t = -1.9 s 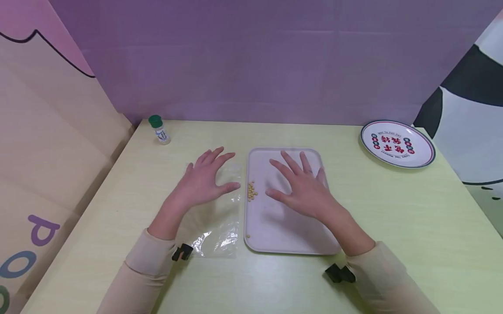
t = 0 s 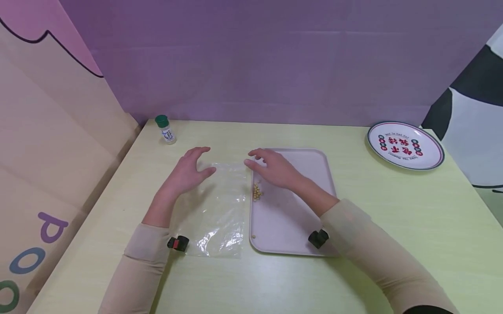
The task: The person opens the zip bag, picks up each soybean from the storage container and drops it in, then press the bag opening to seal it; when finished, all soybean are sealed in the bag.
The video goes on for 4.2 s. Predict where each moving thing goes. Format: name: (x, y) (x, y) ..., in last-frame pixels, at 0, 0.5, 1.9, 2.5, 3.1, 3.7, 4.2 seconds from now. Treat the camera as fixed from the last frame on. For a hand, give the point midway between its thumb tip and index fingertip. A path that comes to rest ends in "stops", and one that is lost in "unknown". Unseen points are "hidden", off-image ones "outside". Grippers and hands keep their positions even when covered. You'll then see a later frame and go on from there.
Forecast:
right hand: (257, 159) (253, 160) (253, 168) (253, 169) (254, 169) (251, 168) (242, 167)

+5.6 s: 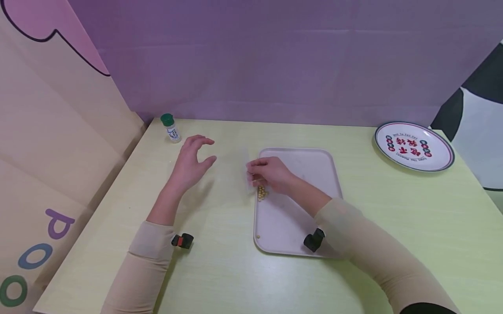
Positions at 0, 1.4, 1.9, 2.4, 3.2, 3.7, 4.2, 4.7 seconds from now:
clear plastic zip bag: (236, 174) (250, 186) (247, 189) (245, 192) stops
left hand: (225, 151) (257, 170) (263, 174) (260, 174) (259, 172) (260, 177) stops
right hand: (258, 168) (260, 180) stops

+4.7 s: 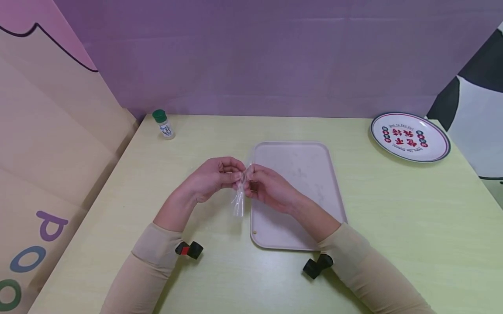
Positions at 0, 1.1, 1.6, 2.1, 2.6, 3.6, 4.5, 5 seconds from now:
left hand: (253, 173) (247, 170) (241, 165) (231, 164) (229, 163) (238, 170) stops
right hand: (257, 178) (266, 177) (273, 174) (280, 174) (281, 175) (276, 176) (271, 187) (272, 188)

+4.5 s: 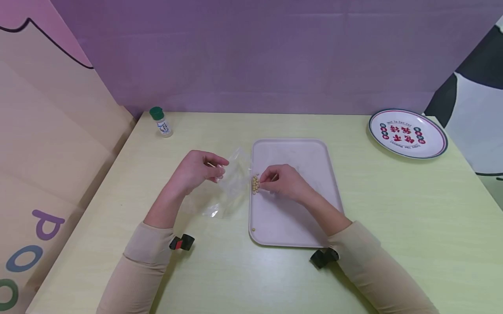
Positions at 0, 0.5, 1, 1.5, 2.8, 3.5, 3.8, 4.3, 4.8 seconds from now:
yellow soybean: hidden hidden (259, 185) (260, 185) (262, 182) (263, 170) (262, 167) (259, 166) (256, 167)
right hand: (270, 185) (270, 185) (270, 186) (271, 187) (273, 182) (273, 171) (272, 168) (269, 167) (266, 168)

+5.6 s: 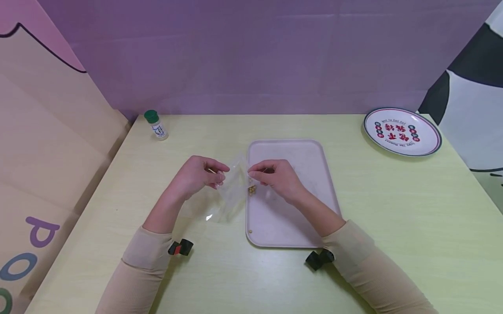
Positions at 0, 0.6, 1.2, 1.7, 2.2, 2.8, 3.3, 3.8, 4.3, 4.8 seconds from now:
right hand: (259, 173) (259, 175) (259, 177) (266, 167) (266, 182) (264, 191) (264, 193) (264, 193) (266, 194) (266, 189)

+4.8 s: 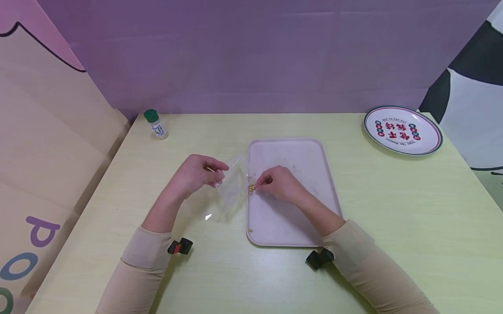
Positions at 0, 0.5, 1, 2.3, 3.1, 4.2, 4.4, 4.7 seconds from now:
yellow soybean: (255, 188) (258, 178) (258, 168) (249, 175) hidden hidden hidden hidden
right hand: (267, 188) (269, 178) (269, 168) (259, 175) (262, 169) (265, 186) stops

